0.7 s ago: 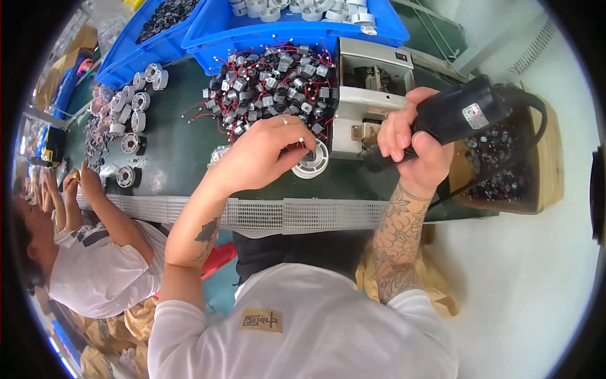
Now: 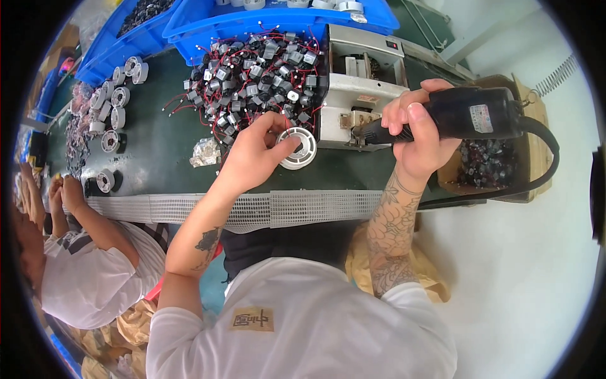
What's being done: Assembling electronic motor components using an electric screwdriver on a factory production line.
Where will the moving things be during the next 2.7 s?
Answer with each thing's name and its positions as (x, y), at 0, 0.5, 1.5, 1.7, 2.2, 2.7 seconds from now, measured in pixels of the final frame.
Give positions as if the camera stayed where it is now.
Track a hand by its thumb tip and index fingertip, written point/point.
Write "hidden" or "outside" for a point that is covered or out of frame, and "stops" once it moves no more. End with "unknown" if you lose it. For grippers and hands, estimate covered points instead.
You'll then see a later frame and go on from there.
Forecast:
black electric screwdriver: (445, 116) (430, 108) (397, 91) (394, 90) (384, 90) (436, 90)
left hand: (295, 138)/(290, 132) (299, 143)/(297, 130) (299, 144)/(297, 131) (301, 143)/(297, 132) (302, 143)/(298, 130) (293, 165)/(280, 121)
right hand: (411, 107)/(425, 80) (386, 119)/(381, 62) (343, 105)/(348, 59) (333, 105)/(337, 60) (317, 108)/(322, 67) (435, 111)/(408, 46)

